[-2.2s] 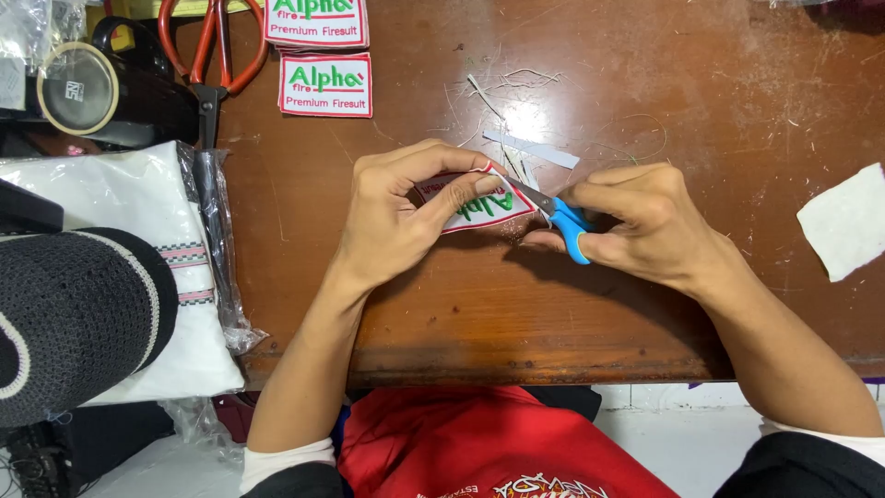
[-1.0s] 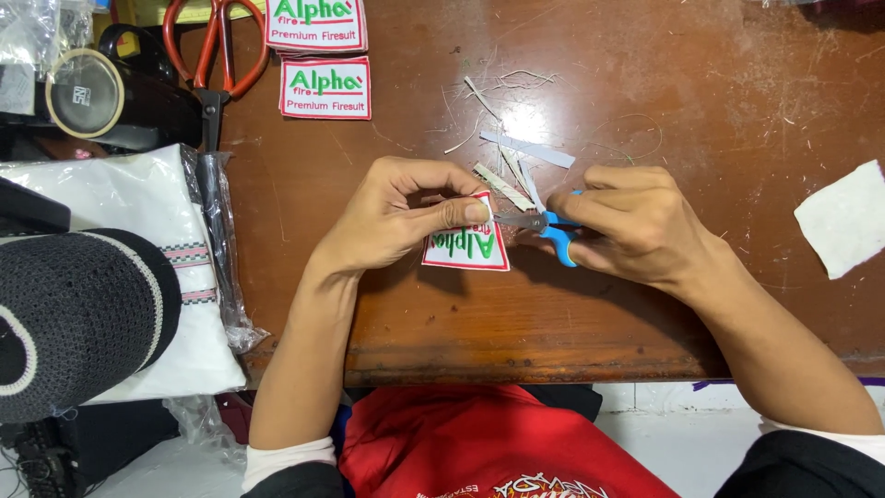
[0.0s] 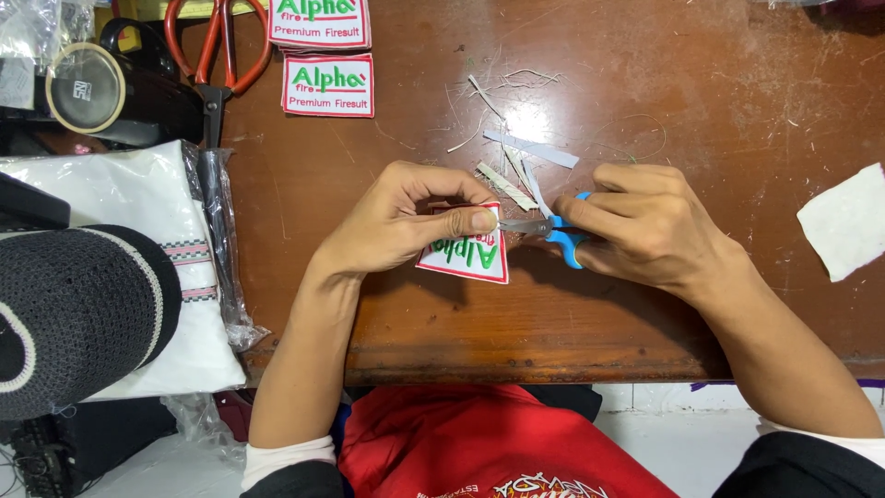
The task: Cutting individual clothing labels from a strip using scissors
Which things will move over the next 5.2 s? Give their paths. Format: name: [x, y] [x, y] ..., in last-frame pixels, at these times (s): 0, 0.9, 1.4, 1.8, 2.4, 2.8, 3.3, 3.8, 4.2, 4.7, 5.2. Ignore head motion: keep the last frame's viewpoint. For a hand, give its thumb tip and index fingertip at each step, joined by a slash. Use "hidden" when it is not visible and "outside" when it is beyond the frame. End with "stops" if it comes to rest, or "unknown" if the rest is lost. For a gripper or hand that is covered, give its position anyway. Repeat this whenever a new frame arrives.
white Alpha label with red border: [465, 248] [467, 262] [467, 261] [468, 254] [494, 227] [494, 236] [497, 233] [499, 230] [503, 217] [513, 179] [504, 159]
small blue-handled scissors: [550, 228] [553, 236] [555, 235] [566, 221] [579, 182] [570, 189] [573, 186] [575, 183] [591, 169] [613, 148] [619, 142]
left hand: [507, 226]/[501, 233] [500, 242]/[498, 250] [502, 241]/[500, 251] [498, 236]/[502, 232] [524, 202]/[533, 172] [525, 207]/[528, 193] [531, 200]/[531, 190] [531, 203]/[525, 199] [488, 199]/[502, 182] [488, 184]/[490, 126] [498, 175]/[483, 133]
right hand: [580, 216]/[554, 207] [577, 211]/[558, 209] [581, 205]/[562, 209] [562, 206]/[565, 203] [541, 215]/[545, 212] [540, 221]/[543, 218] [543, 219]/[546, 217] [542, 216]/[548, 215] [553, 203]/[557, 200] [566, 177]/[573, 176] [561, 168]/[572, 154]

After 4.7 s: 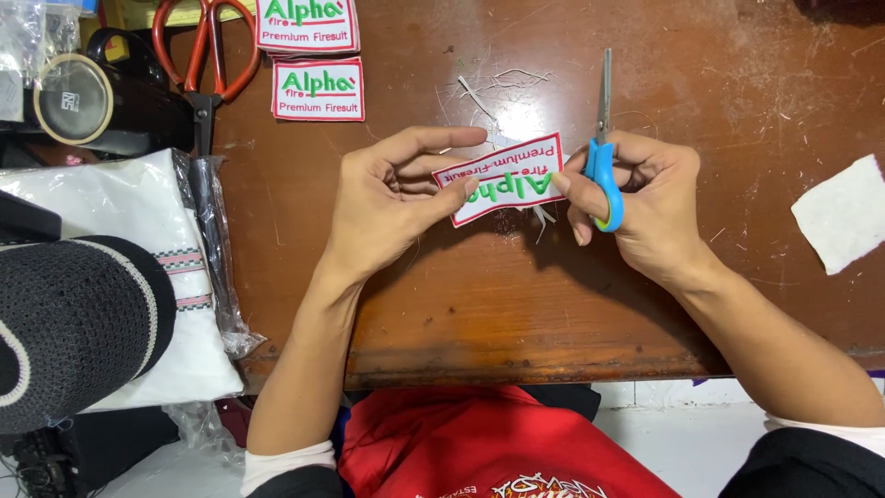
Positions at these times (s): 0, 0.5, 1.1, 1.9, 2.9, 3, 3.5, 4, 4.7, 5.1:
white Alpha label with red border: [502, 180] [493, 160] [515, 164] [536, 147] [504, 132] [503, 136] [499, 134] [497, 132] [494, 135] [492, 142]
small blue-handled scissors: [602, 147] [606, 141] [592, 158] [587, 157] [544, 223] [544, 222] [541, 218] [533, 224] stops
left hand: [477, 185]/[477, 128] [487, 176]/[470, 134] [497, 170]/[502, 155] [503, 187]/[502, 151] [469, 174]/[468, 135] [470, 174]/[470, 137] [465, 177]/[471, 144] [472, 156]/[476, 149] [469, 161]/[472, 161] [470, 168]/[473, 166]
right hand: [556, 176]/[563, 175] [550, 168]/[560, 154] [548, 188]/[555, 185] [538, 186]/[552, 186] [530, 285]/[539, 270] [530, 284]/[539, 271] [527, 278]/[535, 263] [517, 283]/[522, 260] stops

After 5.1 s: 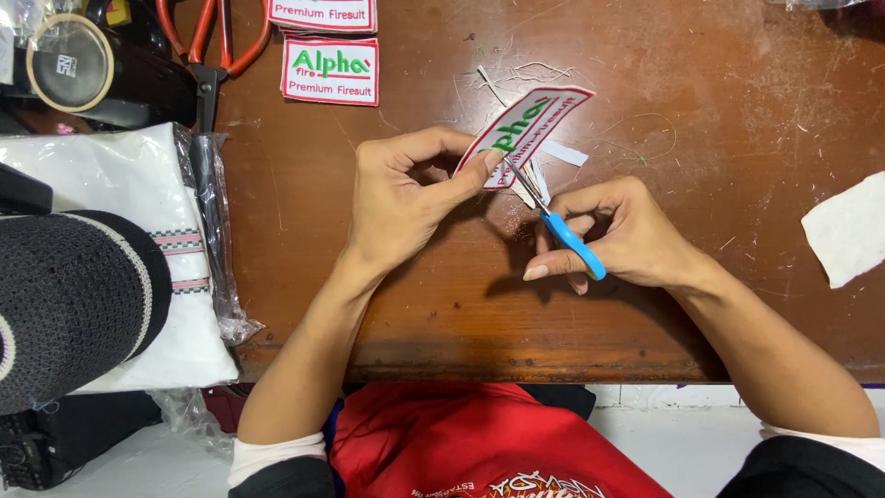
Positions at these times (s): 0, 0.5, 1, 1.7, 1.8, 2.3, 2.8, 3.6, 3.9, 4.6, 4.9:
white Alpha label with red border: [519, 136] [517, 122] [518, 124] [523, 117] [519, 116] [521, 113] [556, 127] [533, 143] [525, 152] [535, 173] [536, 173]
small blue-handled scissors: [550, 220] [543, 219] [546, 218] [549, 218] [544, 233] [572, 182] [612, 170] [583, 188] [579, 191] [599, 177] [596, 177]
left hand: [493, 161]/[496, 159] [498, 146]/[498, 153] [495, 154]/[495, 157] [499, 146]/[499, 150] [494, 145]/[494, 150] [504, 144]/[501, 131] [546, 175]/[544, 139] [535, 174]/[535, 170] [542, 177]/[532, 172] [541, 185]/[531, 177] [542, 185]/[532, 178]
right hand: [530, 279]/[539, 259] [520, 277]/[525, 249] [529, 279]/[532, 256] [530, 281]/[539, 263] [528, 297]/[534, 274] [522, 217]/[543, 202] [568, 183]/[578, 179] [562, 202]/[565, 182] [558, 206]/[567, 181] [554, 197]/[568, 181] [551, 196]/[565, 188]

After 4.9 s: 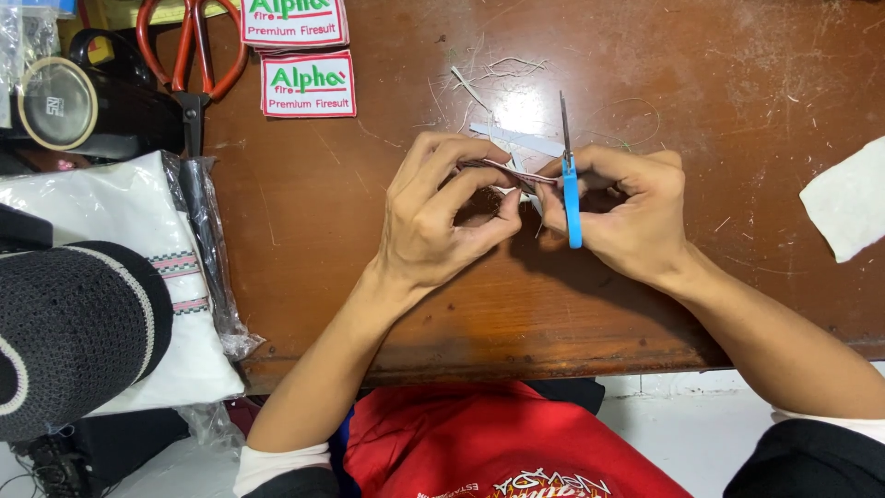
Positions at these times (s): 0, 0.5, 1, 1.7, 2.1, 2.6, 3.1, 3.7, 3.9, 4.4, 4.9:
white Alpha label with red border: [509, 172] [508, 172] [472, 140] [470, 147] [470, 143] [496, 170] [534, 115] [475, 133] [452, 149] [452, 142] [462, 144]
small blue-handled scissors: [570, 170] [572, 167] [541, 208] [531, 204] [530, 204] [575, 143] [628, 94] [582, 153] [538, 199] [547, 209] [542, 202]
left hand: [515, 183]/[503, 177] [512, 182]/[507, 180] [459, 152]/[459, 153] [471, 156]/[462, 157] [467, 153]/[461, 154] [497, 179]/[493, 174] [479, 173]/[447, 133] [451, 143]/[445, 115] [459, 138]/[451, 127] [460, 134]/[454, 119] [472, 147]/[460, 123]
right hand: [527, 193]/[541, 184] [530, 190]/[542, 182] [523, 273]/[536, 239] [512, 263]/[533, 249] [511, 262]/[537, 250] [532, 177]/[545, 187] [567, 128]/[592, 142] [548, 226]/[551, 169] [518, 263]/[525, 240] [533, 269]/[545, 261] [534, 261]/[539, 257]

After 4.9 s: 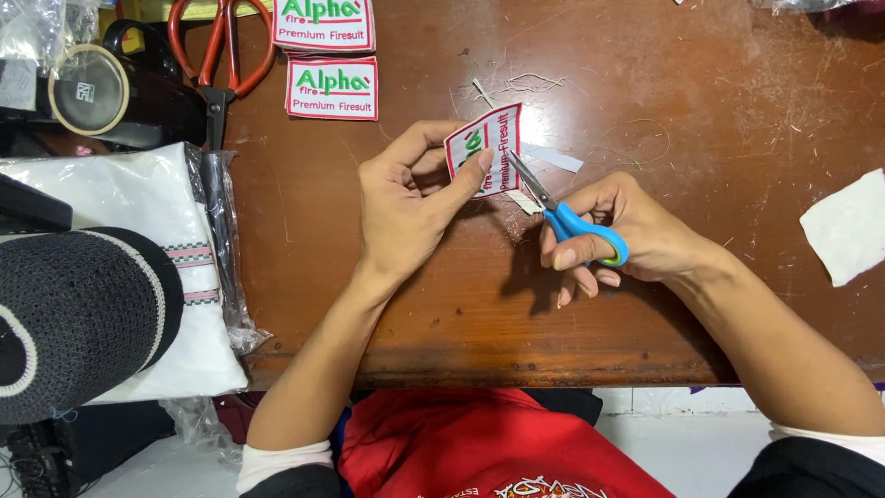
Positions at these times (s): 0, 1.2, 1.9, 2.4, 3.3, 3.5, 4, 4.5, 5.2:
white Alpha label with red border: [485, 152] [479, 161] [474, 163] [476, 159] [478, 156] [479, 158] [471, 169] [467, 184] [494, 171]
small blue-handled scissors: [557, 212] [547, 223] [540, 223] [544, 220] [537, 220] [537, 220] [539, 223] [530, 232] [567, 176]
left hand: [494, 155]/[485, 132] [489, 161]/[483, 137] [481, 157]/[476, 132] [483, 151]/[472, 121] [481, 152]/[473, 120] [482, 156]/[470, 122] [474, 163]/[469, 128] [466, 179]/[474, 142] [502, 176]/[489, 158]
right hand: [547, 268]/[552, 265] [532, 281]/[545, 270] [524, 284]/[530, 263] [531, 281]/[536, 262] [519, 277]/[530, 261] [519, 276]/[528, 262] [525, 285]/[529, 260] [517, 283]/[536, 263] [528, 213]/[529, 197]

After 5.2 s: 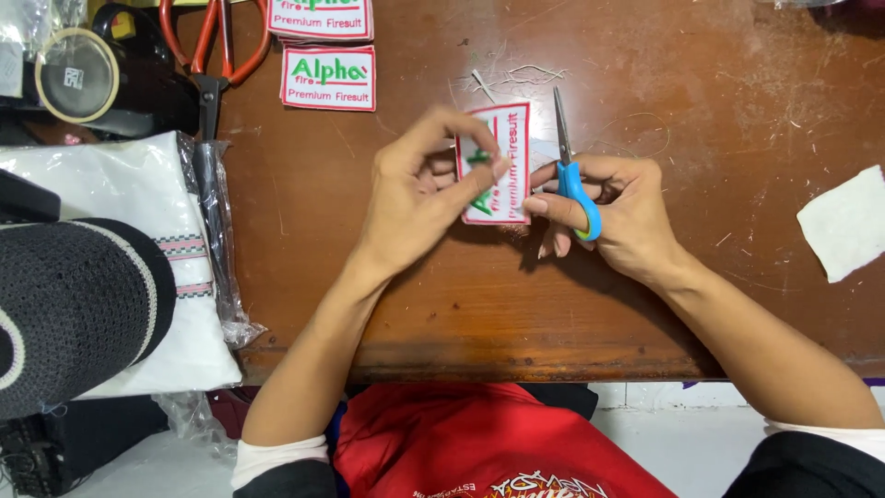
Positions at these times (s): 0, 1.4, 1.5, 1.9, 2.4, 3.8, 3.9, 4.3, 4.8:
white Alpha label with red border: [495, 163] [505, 186] [502, 183] [491, 159] [493, 161] [548, 116] [543, 120] [486, 147] [484, 144]
small blue-handled scissors: [568, 169] [570, 174] [580, 166] [539, 215] [538, 209] [647, 113] [645, 117] [590, 155] [550, 213]
left hand: [504, 168]/[491, 150] [512, 182]/[511, 180] [508, 174]/[504, 173] [481, 145]/[483, 142] [487, 147]/[486, 145] [493, 181]/[500, 168] [502, 186]/[491, 153] [494, 154]/[484, 138] [488, 156]/[483, 133]
right hand: [529, 207]/[530, 190] [531, 196]/[538, 195] [534, 194]/[543, 184] [520, 266]/[530, 258] [520, 256]/[527, 251] [594, 132]/[604, 143] [591, 138]/[603, 148] [545, 188]/[556, 171] [532, 269]/[541, 254]

